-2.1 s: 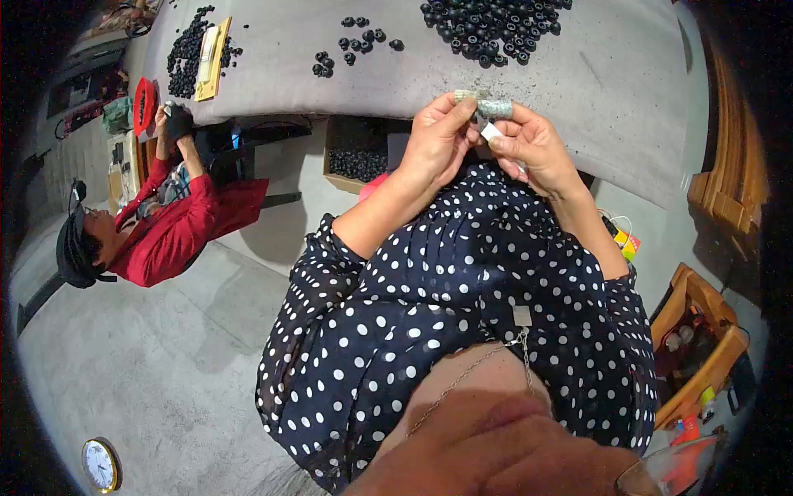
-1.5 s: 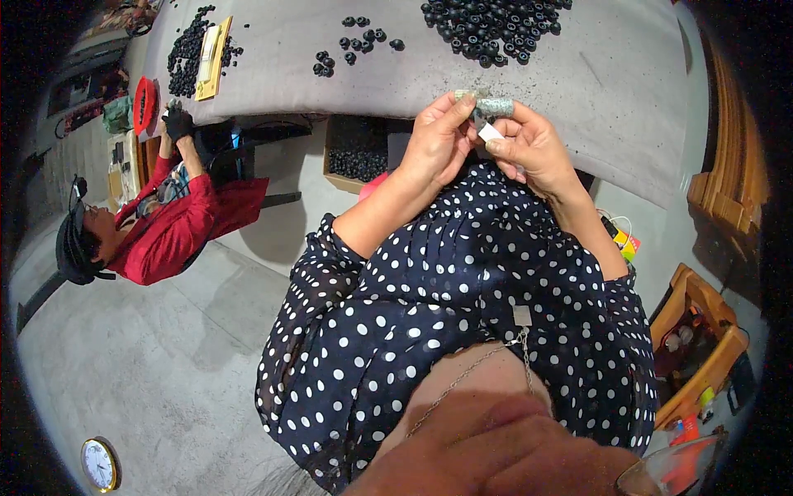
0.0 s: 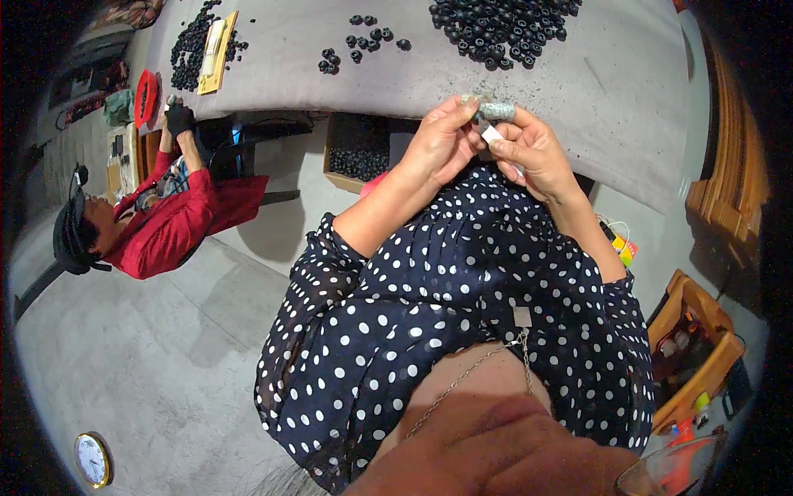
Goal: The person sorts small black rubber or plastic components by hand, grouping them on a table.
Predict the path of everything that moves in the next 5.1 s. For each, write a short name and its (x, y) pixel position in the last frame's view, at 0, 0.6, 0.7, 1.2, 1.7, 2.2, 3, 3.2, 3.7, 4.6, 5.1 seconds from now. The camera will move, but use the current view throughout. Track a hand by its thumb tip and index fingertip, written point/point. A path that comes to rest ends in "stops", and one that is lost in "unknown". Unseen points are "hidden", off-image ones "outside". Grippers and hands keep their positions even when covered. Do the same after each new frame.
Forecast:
small white-handled trimming knife: (491, 135) (525, 109) (520, 109) (520, 110) (524, 108) (524, 107) (526, 108) (522, 109) (517, 112) (504, 87) (489, 105)
handful of small black components: (361, 42) (361, 42) (361, 42) (382, 39) (343, 79) hidden hidden hidden hidden hidden hidden
small black ring component: hidden hidden hidden hidden hidden hidden hidden hidden hidden (459, 62) (471, 81)
left hand: (469, 100)/(478, 105) (339, 56)/(339, 50) (314, 51)/(310, 46) (424, 38)/(389, 9) (365, 67)/(355, 60) (325, 111)/(318, 107) (322, 117)/(316, 113) (355, 85)/(351, 75) (438, 9)/(433, 3) (443, 57)/(456, 55) (457, 73)/(470, 65)
right hand: (494, 141)/(484, 118) (524, 116)/(517, 93) (519, 117)/(511, 95) (520, 115)/(510, 97) (524, 114)/(517, 100) (526, 111)/(516, 99) (527, 113)/(519, 98) (523, 116)/(513, 99) (518, 119)/(509, 100) (501, 93)/(495, 72) (489, 111)/(478, 84)

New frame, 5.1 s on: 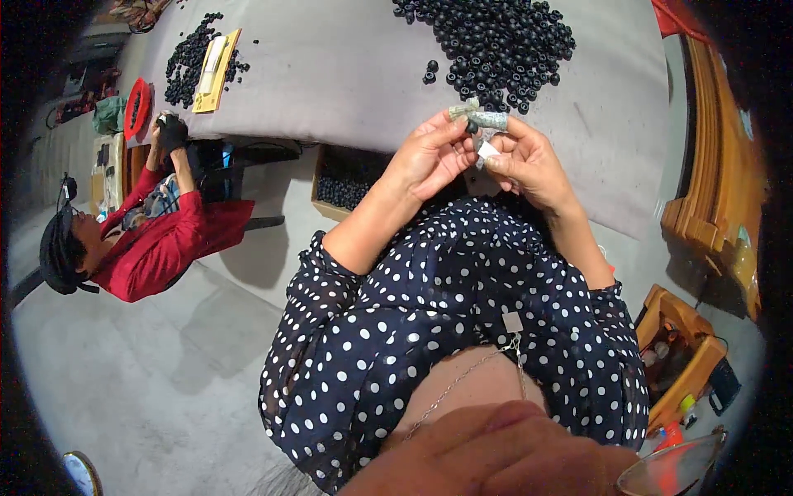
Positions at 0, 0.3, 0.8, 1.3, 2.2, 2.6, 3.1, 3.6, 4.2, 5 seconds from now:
small white-handled trimming knife: (488, 151) (488, 153) (490, 158) (489, 158) (491, 169) (493, 162) (494, 172) stops
small black ring component: (472, 126) (473, 133) (475, 146) (474, 145) (477, 153) stops
left hand: (460, 119)/(471, 111) (459, 124)/(470, 117) (462, 135)/(471, 125) (460, 135)/(471, 128) (464, 142)/(477, 130) stops
right hand: (489, 158)/(478, 130) (488, 159)/(476, 131) (491, 164)/(476, 145) (490, 162)/(478, 155) (492, 173)/(477, 153) (491, 170)/(478, 160) (494, 179)/(478, 155) (495, 179)/(477, 157) (491, 174)/(476, 153) (493, 180)/(479, 156)

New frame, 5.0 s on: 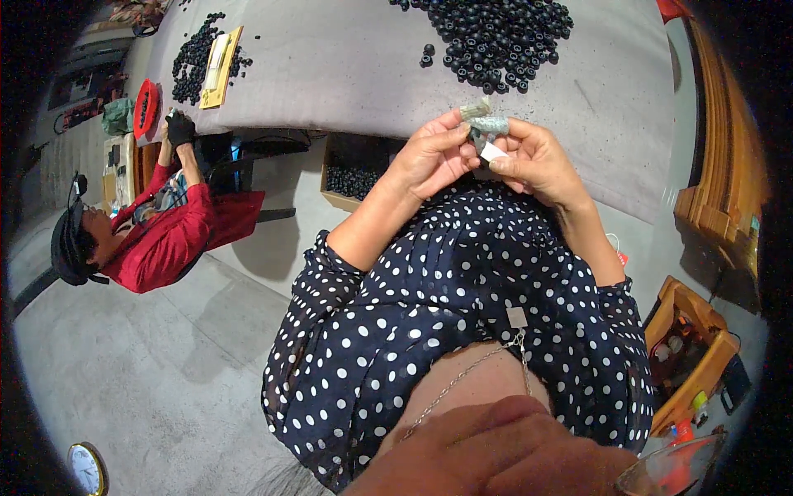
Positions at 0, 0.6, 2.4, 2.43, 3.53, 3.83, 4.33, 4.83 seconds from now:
small white-handled trimming knife: (493, 153) (493, 148) (493, 147) (494, 147) (504, 140) (510, 139) (496, 138) (491, 143)
small black ring component: (475, 134) (475, 139) (478, 137) (479, 137) (361, 75) stops
small black ring component: (429, 50) (429, 50) (429, 50) (429, 50) (425, 37) (424, 34) (466, 115) (476, 123)
left hand: (465, 127)/(482, 109) (467, 131)/(486, 112) (470, 129)/(478, 113) (470, 129)/(478, 113) (442, 54)/(431, 46) (432, 42)/(429, 33) (455, 102)/(467, 102) (467, 112)/(477, 107)
right hand: (493, 158)/(478, 135) (494, 155)/(479, 135) (493, 155)/(481, 142) (493, 154)/(481, 141) (504, 147)/(492, 131) (510, 145)/(497, 127) (499, 143)/(488, 114) (492, 147)/(480, 132)

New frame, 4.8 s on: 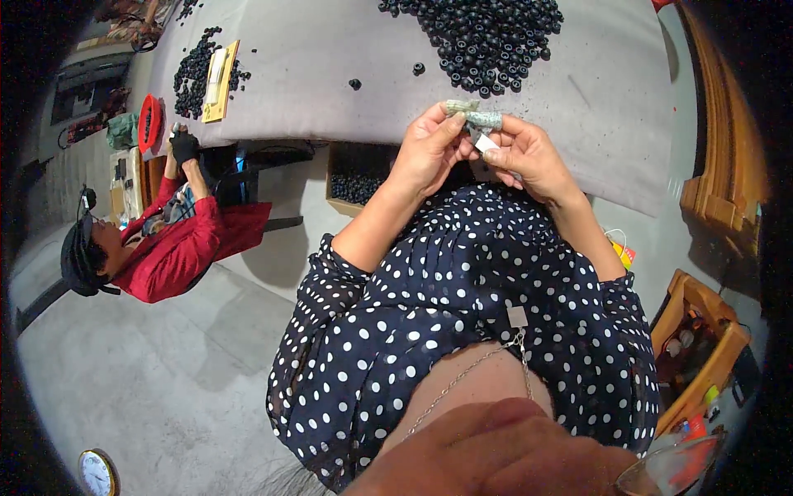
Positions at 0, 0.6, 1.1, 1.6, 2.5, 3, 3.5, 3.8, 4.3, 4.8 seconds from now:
small white-handled trimming knife: (486, 144) (489, 141) (486, 148) (487, 150) (487, 151) (491, 143) (491, 151) (494, 146) (502, 134) (501, 131)
small black ring component: (468, 125) (472, 133) (470, 131) (469, 132) (470, 132) (474, 134) (473, 132) (475, 135) (387, 97) (324, 79)
left hand: (460, 115)/(470, 109) (464, 120)/(471, 111) (462, 120)/(468, 108) (462, 121)/(467, 109) (462, 121)/(467, 106) (465, 121)/(469, 106) (465, 120)/(470, 105) (469, 124)/(474, 110) (366, 78)/(361, 73) (405, 74)/(400, 66)
right hand: (486, 149)/(474, 134) (490, 147)/(477, 135) (486, 153)/(476, 138) (488, 154)/(477, 141) (487, 156)/(475, 135) (490, 154)/(476, 132) (493, 158)/(477, 129) (495, 153)/(479, 131) (503, 142)/(489, 119) (503, 140)/(487, 117)

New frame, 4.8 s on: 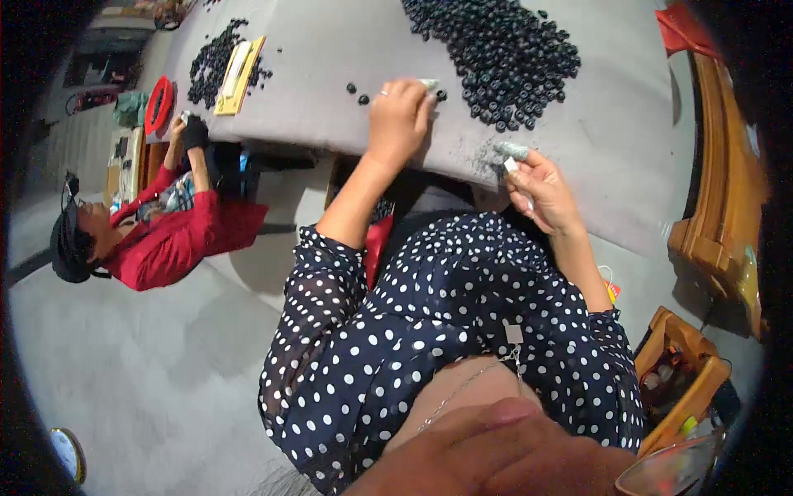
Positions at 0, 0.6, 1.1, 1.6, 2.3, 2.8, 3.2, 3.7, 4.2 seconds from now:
small white-handled trimming knife: (512, 166) (522, 157) (537, 150) (504, 163) (505, 162) (497, 171) (493, 174) (492, 180) (491, 187)
small black ring component: (441, 95) (448, 103) (439, 111) (475, 144) (484, 142) (481, 157) (479, 161) (477, 169) (478, 172)
left hand: (427, 99)/(423, 90) (446, 107)/(441, 99) (434, 107)/(444, 103) (469, 139)/(479, 131) (475, 135)/(484, 130) (472, 146)/(480, 133) (469, 150)/(476, 139) (469, 158)/(477, 144) (469, 163)/(476, 140)
right hand: (513, 175)/(500, 151) (524, 167)/(516, 145) (537, 157)/(533, 137) (509, 165)/(502, 148) (505, 167)/(498, 139) (495, 178)/(485, 155) (491, 179)/(480, 161) (489, 185)/(479, 175) (488, 191)/(478, 176)

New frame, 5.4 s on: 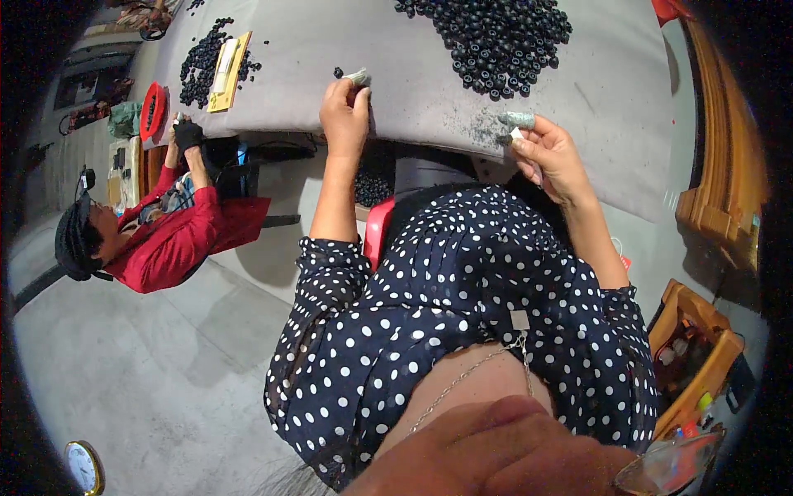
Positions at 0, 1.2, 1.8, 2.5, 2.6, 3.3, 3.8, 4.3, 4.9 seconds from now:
small white-handled trimming knife: (517, 135) (501, 135) (487, 139) (484, 144) (484, 144) (482, 148) (484, 142) (483, 139) (488, 144)
small black ring component: hidden (479, 100) (473, 125) (470, 132) (469, 132) (468, 135) (468, 130) (469, 125) (472, 132)
left hand: (369, 91)/(361, 78) (467, 104)/(469, 99) (463, 118)/(471, 113) (460, 123)/(468, 119) (460, 122)/(469, 119) (456, 126)/(467, 119) (458, 124)/(468, 116) (460, 118)/(468, 108) (464, 126)/(473, 115)
right hand: (514, 142)/(505, 123) (497, 142)/(490, 120) (485, 145)/(477, 124) (481, 151)/(470, 126) (481, 152)/(470, 126) (479, 153)/(466, 131) (479, 146)/(469, 133) (482, 145)/(471, 124) (486, 153)/(473, 129)

